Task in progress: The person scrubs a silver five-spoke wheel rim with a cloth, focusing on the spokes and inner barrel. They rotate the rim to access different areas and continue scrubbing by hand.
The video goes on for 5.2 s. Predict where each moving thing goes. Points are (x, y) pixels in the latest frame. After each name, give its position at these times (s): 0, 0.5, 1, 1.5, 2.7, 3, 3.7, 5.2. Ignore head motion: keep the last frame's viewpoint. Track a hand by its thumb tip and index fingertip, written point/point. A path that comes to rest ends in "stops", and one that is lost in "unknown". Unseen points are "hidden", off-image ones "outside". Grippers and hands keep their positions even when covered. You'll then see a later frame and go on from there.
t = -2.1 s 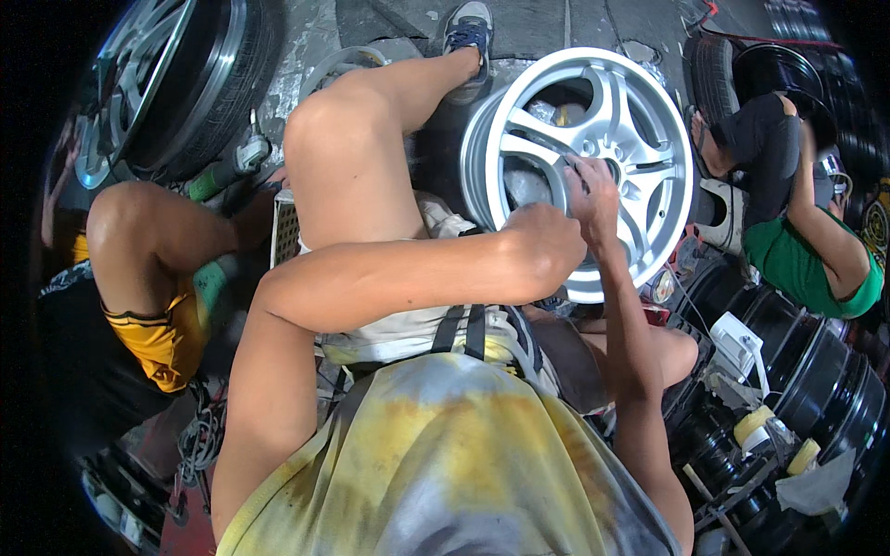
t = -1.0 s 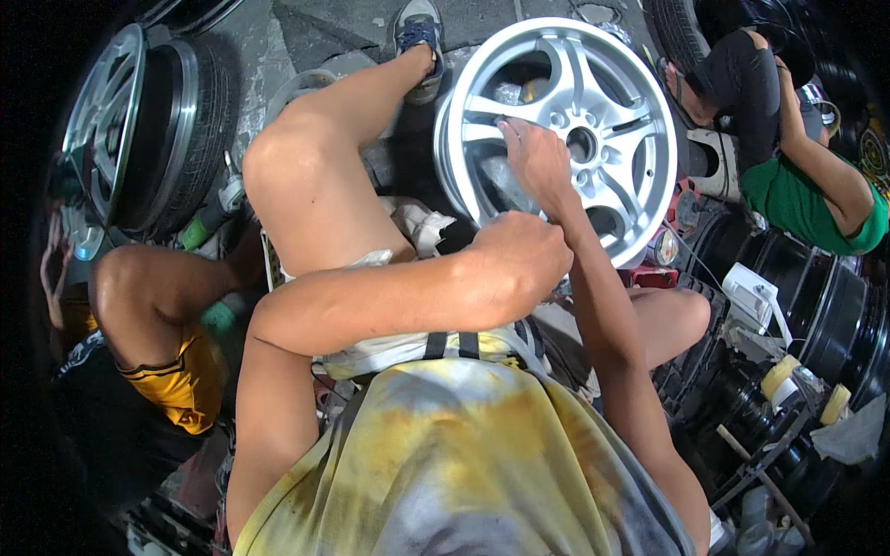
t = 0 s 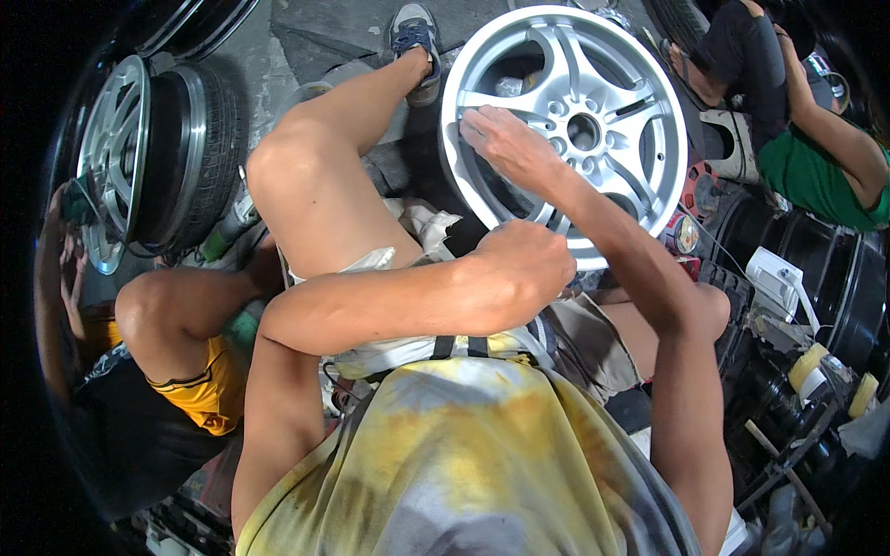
small dark gray sanding cloth: (469, 114) (466, 123) (690, 186) (629, 226) hidden hidden (622, 225) (617, 222)
crumpled brown rag: hidden hidden hidden hidden (348, 28) (415, 24) hidden hidden
left hand: (535, 279)/(532, 273) (539, 283)/(536, 277) (534, 232)/(534, 222) (477, 100)/(474, 94) (383, 7)/(370, 12) (461, 2)/(442, 9) (544, 219)/(556, 204) (509, 176)/(503, 169)
right hand: (486, 145)/(469, 130) (483, 146)/(467, 135) (686, 182)/(695, 182) (635, 209)/(628, 214) (606, 213)/(615, 205) (617, 215)/(623, 208) stops

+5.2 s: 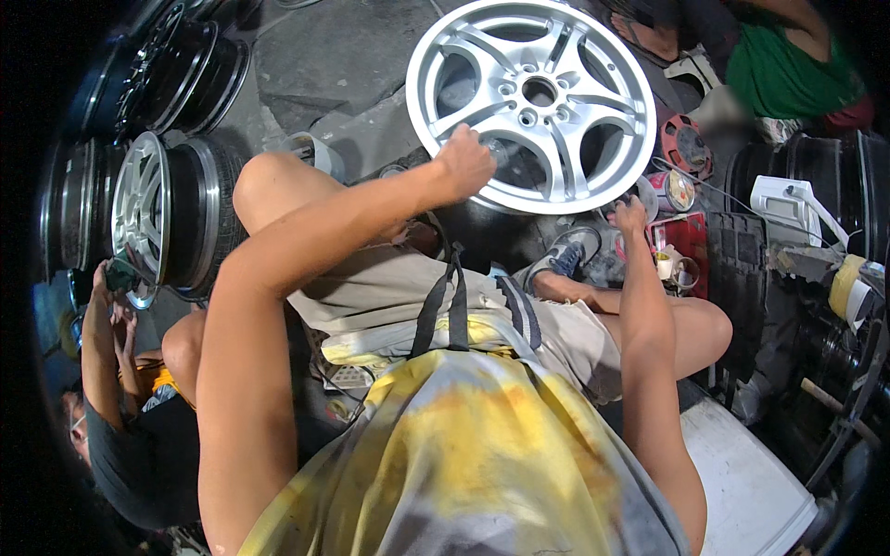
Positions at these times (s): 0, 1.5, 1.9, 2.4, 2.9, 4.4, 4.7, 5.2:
small dark gray sanding cloth: (617, 206) hidden (576, 167) (544, 121) (518, 126) (500, 127) (490, 136) (467, 146)
left hand: (473, 172)/(467, 168) (648, 185)/(601, 141) (615, 117)/(570, 125) outside outside outside outside outside
right hand: (616, 199)/(620, 197) (637, 146)/(614, 128) (603, 142)/(581, 125) (553, 114)/(553, 109) (505, 129)/(522, 123) (494, 140)/(514, 128) (480, 147)/(501, 137) (460, 151)/(477, 145)

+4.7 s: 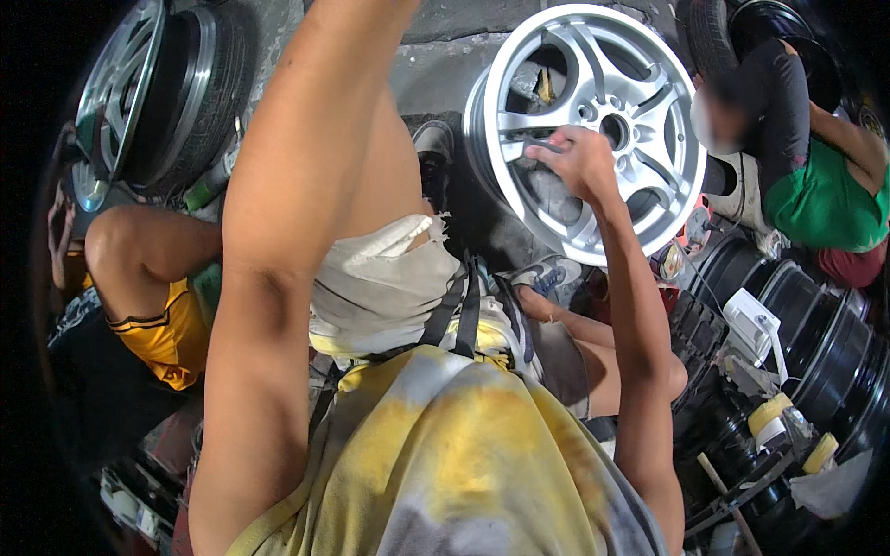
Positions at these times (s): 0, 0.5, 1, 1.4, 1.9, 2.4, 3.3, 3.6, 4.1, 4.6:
small dark gray sanding cloth: (544, 146) (516, 145) (528, 154) (545, 145) (541, 147) (512, 116) (516, 113) (523, 113) (542, 113) (541, 111)
crumpled brown rag: hidden hidden hidden hidden outside outside (533, 1) outside hidden hidden
right hand: (530, 154)/(552, 151) (508, 148)/(526, 148) (516, 156)/(530, 158) (527, 152)/(547, 150) (524, 150)/(550, 148) (508, 118)/(524, 118) (503, 118)/(523, 119) (507, 119)/(531, 115) (531, 121)/(557, 118) (527, 117)/(551, 110)

